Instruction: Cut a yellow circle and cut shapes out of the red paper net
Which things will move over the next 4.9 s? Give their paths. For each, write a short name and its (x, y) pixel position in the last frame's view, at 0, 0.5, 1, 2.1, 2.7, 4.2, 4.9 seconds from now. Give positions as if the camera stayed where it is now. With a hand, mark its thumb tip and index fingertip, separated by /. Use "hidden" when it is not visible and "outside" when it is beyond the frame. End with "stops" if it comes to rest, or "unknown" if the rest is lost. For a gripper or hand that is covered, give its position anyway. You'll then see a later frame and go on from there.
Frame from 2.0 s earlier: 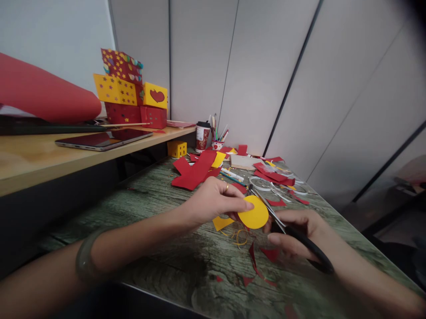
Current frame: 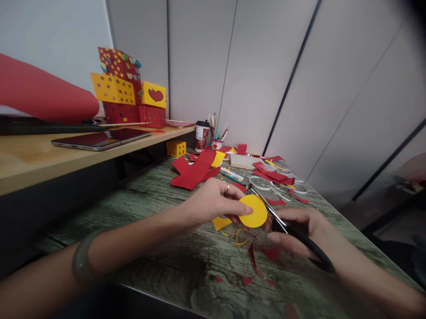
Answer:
yellow paper circle: (253, 211) (253, 212) (270, 195) (264, 200) (261, 181) (230, 158) (230, 159)
black-handled scissors: (285, 228) (288, 204) (298, 191) (290, 197) (292, 174) (253, 147) (259, 143)
red cross-shaped paper net: (195, 170) (195, 170) (195, 170) (197, 164) (216, 157) (227, 178) (228, 180)
left hand: (256, 214)/(253, 210) (249, 219)/(253, 207) (228, 192)/(231, 179) (207, 179)/(200, 178) (206, 155)/(203, 150) (223, 164)/(220, 166) (223, 164)/(222, 166)
right hand: (266, 239)/(277, 246) (263, 216)/(263, 202) (275, 195)/(279, 188) (267, 201)/(272, 195) (266, 185)/(269, 173) (238, 159)/(240, 140) (242, 153)/(244, 139)

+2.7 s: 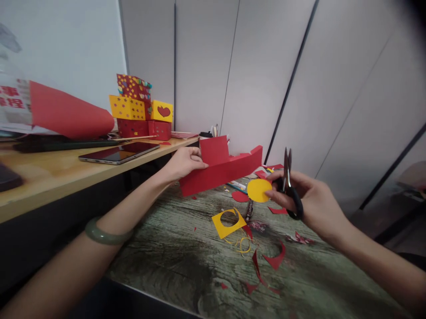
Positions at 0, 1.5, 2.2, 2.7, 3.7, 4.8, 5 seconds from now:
yellow paper circle: (260, 191) (232, 170) (231, 170) (231, 167) (255, 207) (248, 203) (249, 204)
black-handled scissors: (288, 184) (252, 160) (256, 156) (251, 161) (278, 204) (273, 223) (273, 223)
red cross-shaped paper net: (218, 168) (229, 188) (229, 190) (226, 185) (196, 185) stops
left hand: (209, 166)/(207, 162) (226, 175)/(222, 177) (225, 175)/(224, 176) (226, 173)/(215, 181) (250, 203)/(252, 200) (251, 201)/(252, 205) (252, 202)/(252, 208)
right hand: (264, 195)/(267, 183) (238, 171)/(240, 153) (242, 165)/(244, 152) (237, 170)/(239, 155) (258, 212)/(260, 196) (260, 229)/(273, 241) (258, 231)/(269, 240)

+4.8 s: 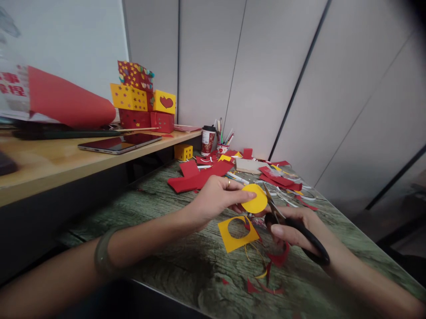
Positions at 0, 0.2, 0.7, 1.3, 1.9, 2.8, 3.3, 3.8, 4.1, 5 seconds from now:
black-handled scissors: (281, 221) (280, 221) (281, 221) (282, 221) (283, 224) (285, 220) (284, 222) (288, 225) stops
left hand: (258, 197)/(258, 201) (258, 198)/(259, 204) (257, 198)/(257, 203) (258, 198)/(257, 203) (260, 204)/(258, 209) (265, 206)/(261, 206) (262, 208)/(254, 206) (261, 209)/(252, 205) (255, 194)/(248, 194) (259, 202)/(249, 200)
right hand: (267, 227)/(279, 240) (264, 229)/(275, 239) (263, 230)/(273, 236) (263, 230)/(269, 236) (264, 236)/(275, 240) (263, 229)/(269, 234) (263, 231)/(268, 236) (268, 236)/(269, 238) (269, 231)/(275, 236) (269, 233)/(272, 235)

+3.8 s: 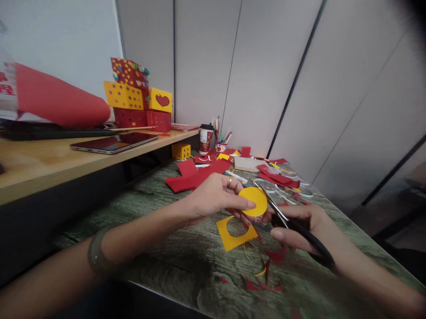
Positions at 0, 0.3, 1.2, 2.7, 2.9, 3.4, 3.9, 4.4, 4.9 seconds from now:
yellow paper circle: (253, 202) (253, 189) (255, 197) (253, 203) (252, 201) (253, 203) (254, 203) (253, 203) (254, 209)
left hand: (259, 207)/(250, 204) (253, 192)/(246, 192) (257, 200)/(247, 198) (254, 198)/(246, 196) (253, 197)/(245, 193) (254, 198)/(247, 196) (256, 199)/(247, 198) (254, 199)/(245, 197) (256, 204)/(249, 202)
right hand: (266, 234)/(268, 236) (267, 229)/(273, 234) (267, 231)/(270, 233) (266, 236)/(270, 240) (266, 234)/(268, 238) (264, 233)/(259, 231) (262, 234)/(267, 238) (264, 236)/(266, 238) (265, 238)/(259, 233)

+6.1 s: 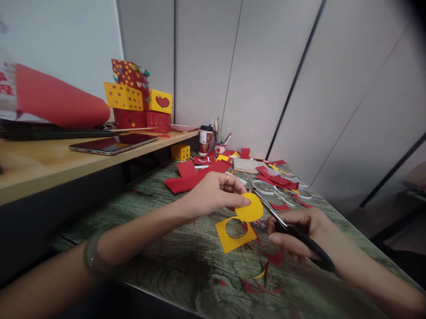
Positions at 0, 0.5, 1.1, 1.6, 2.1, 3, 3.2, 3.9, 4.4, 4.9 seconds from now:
yellow paper circle: (249, 207) (250, 201) (251, 199) (252, 201) (252, 200) (252, 208) (251, 209) (253, 194) (256, 201) (254, 201)
black-handled scissors: (286, 227) (279, 223) (275, 224) (277, 223) (279, 223) (282, 229) (285, 230) (287, 222) (284, 224) (289, 226)
left hand: (253, 204)/(246, 199) (253, 202)/(257, 198) (255, 199)/(252, 198) (256, 201)/(251, 200) (254, 200)/(253, 197) (256, 206)/(255, 202) (255, 207)/(255, 203) (257, 198)/(251, 197) (259, 204)/(249, 204) (256, 204)/(248, 201)
right hand: (267, 242)/(273, 246) (260, 229)/(262, 235) (254, 229)/(253, 226) (253, 233)/(252, 228) (257, 230)/(262, 237) (261, 237)/(265, 242) (263, 240)/(266, 243) (263, 229)/(272, 235) (263, 229)/(277, 238) (265, 236)/(272, 241)

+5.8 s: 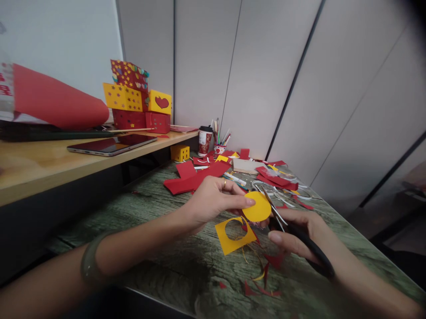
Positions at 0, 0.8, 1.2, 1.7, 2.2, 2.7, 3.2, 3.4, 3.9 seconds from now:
left hand: (257, 204)/(247, 202) (261, 205)/(254, 200) (261, 213)/(250, 210) (259, 215)/(252, 212) (257, 203)/(250, 199) (260, 207)/(253, 207) (257, 205)/(253, 203) (261, 208)/(255, 205) (261, 209)/(253, 207)
right hand: (261, 239)/(267, 239) (262, 236)/(267, 238) (261, 240)/(252, 229) (265, 244)/(274, 249) (265, 241)/(269, 244) (261, 239)/(270, 243) (263, 237)/(264, 243) stops

